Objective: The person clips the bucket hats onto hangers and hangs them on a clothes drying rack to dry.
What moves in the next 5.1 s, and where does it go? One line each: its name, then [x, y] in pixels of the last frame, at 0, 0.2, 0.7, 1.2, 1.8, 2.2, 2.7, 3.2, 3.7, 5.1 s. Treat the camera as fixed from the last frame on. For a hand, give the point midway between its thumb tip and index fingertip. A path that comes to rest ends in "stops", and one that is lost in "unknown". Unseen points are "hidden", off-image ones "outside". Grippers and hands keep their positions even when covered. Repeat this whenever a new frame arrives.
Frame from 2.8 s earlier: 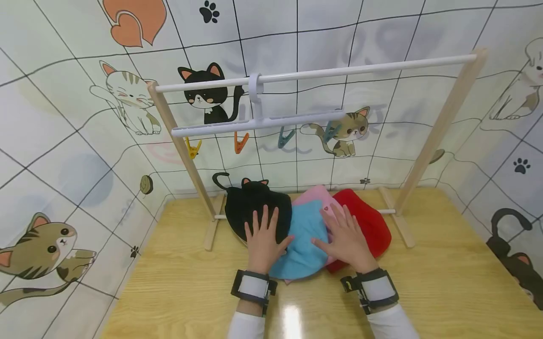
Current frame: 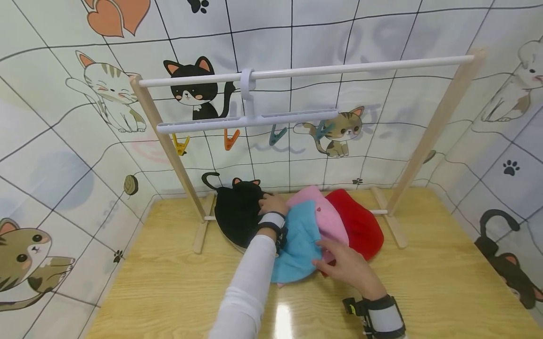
black bucket hat: [244, 215] [244, 215] [242, 215] [232, 217] [224, 215] [220, 215] [234, 221] [226, 213] [228, 200] [202, 202]
left hand: [282, 200] [281, 199] [280, 201] [266, 199] [257, 202] [250, 203] [240, 201] [228, 199] [219, 190] [193, 182]
right hand: [317, 256] [318, 256] [319, 258] [322, 260] [322, 261] [320, 263] [320, 258] [320, 256] [302, 240] [207, 159]

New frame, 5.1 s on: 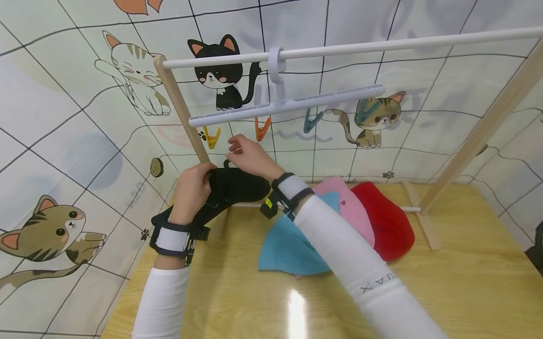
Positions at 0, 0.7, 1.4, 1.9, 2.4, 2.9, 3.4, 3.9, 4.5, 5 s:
black bucket hat: [224, 191] [223, 201] [224, 200] [225, 187] [225, 188] [222, 192] [225, 190] [236, 185] [246, 180] [248, 180]
white hanger with colored clips: [281, 106] [279, 107] [279, 106] [282, 108] [281, 106] [282, 108] [286, 107] [304, 107] [314, 110] [316, 109]
left hand: [215, 170] [215, 180] [214, 180] [213, 165] [211, 165] [207, 168] [211, 167] [226, 161] [238, 153] [241, 151]
right hand: [229, 147] [215, 130] [217, 135] [223, 133] [218, 131] [219, 137] [219, 139] [234, 129] [239, 124] [240, 126]

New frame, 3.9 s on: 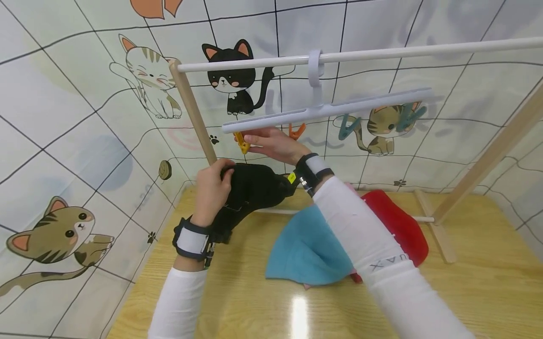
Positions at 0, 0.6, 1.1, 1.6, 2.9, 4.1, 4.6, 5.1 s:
black bucket hat: [246, 190] [256, 184] [258, 184] [260, 180] [253, 189] [256, 178] [257, 182] [257, 186]
white hanger with colored clips: [318, 112] [328, 115] [330, 114] [329, 114] [326, 112] [314, 107] stops
left hand: [237, 165] [249, 158] [252, 156] [251, 152] [248, 160] [239, 157] [241, 161] [242, 160]
right hand: [246, 133] [251, 129] [251, 130] [251, 130] [256, 143] [293, 135] stops

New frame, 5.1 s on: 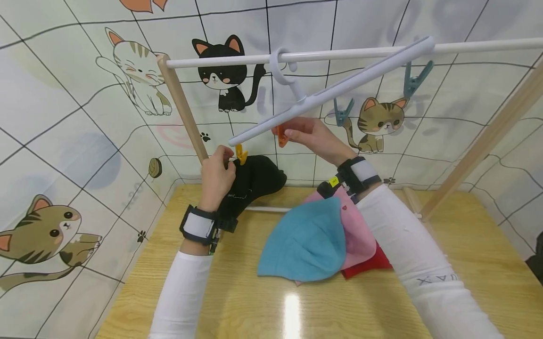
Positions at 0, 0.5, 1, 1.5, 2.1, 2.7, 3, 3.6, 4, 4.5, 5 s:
light blue bucket hat: [305, 243] [305, 243] [305, 243] [313, 237] [314, 235] [323, 224] [334, 213] [309, 206] [306, 202] [299, 188] [296, 178]
left hand: [234, 157] [266, 181] [314, 235] [330, 265] [333, 263] [324, 250] [311, 227] [298, 191] [292, 178] [286, 163] [287, 152]

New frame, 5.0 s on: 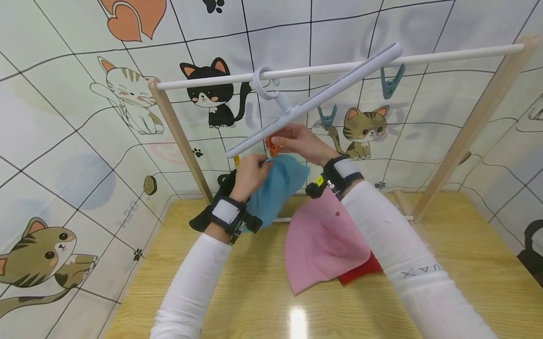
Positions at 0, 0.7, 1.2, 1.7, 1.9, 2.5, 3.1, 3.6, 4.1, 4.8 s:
light blue bucket hat: [276, 188] [275, 188] [273, 186] [278, 185] [278, 183] [279, 183] [280, 186] [288, 180] [282, 182] [282, 182]
pink bucket hat: [324, 243] [324, 243] [324, 243] [324, 243] [324, 243] [324, 243] [324, 243] [324, 243] [324, 243] [326, 232]
left hand: [276, 162] [274, 160] [272, 157] [272, 162] [271, 163] [274, 162] [258, 179] [279, 204] [312, 239] [347, 261]
right hand: [274, 137] [270, 137] [270, 137] [279, 139] [292, 145] [335, 134] [339, 111] [337, 116] [334, 124] [336, 130]

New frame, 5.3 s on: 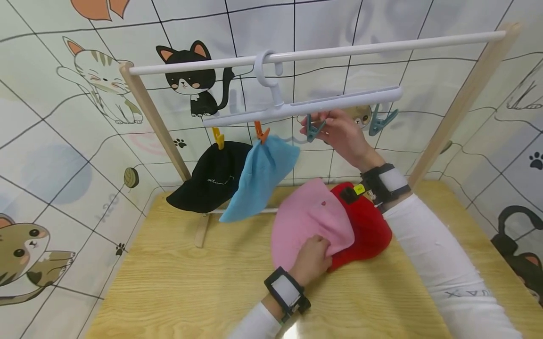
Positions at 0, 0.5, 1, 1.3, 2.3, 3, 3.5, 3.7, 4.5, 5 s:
pink bucket hat: [311, 222] [305, 220] [296, 215] [292, 207] [303, 189] [306, 182] [314, 177] [314, 174] [316, 167] [314, 164]
left hand: [332, 254] [322, 250] [310, 233] [313, 214] [297, 181] [300, 166] [306, 156] [306, 151] stops
right hand: [324, 121] [327, 122] [327, 123] [327, 122] [328, 120] [322, 114] [323, 116] [321, 116] [324, 117] [340, 134]

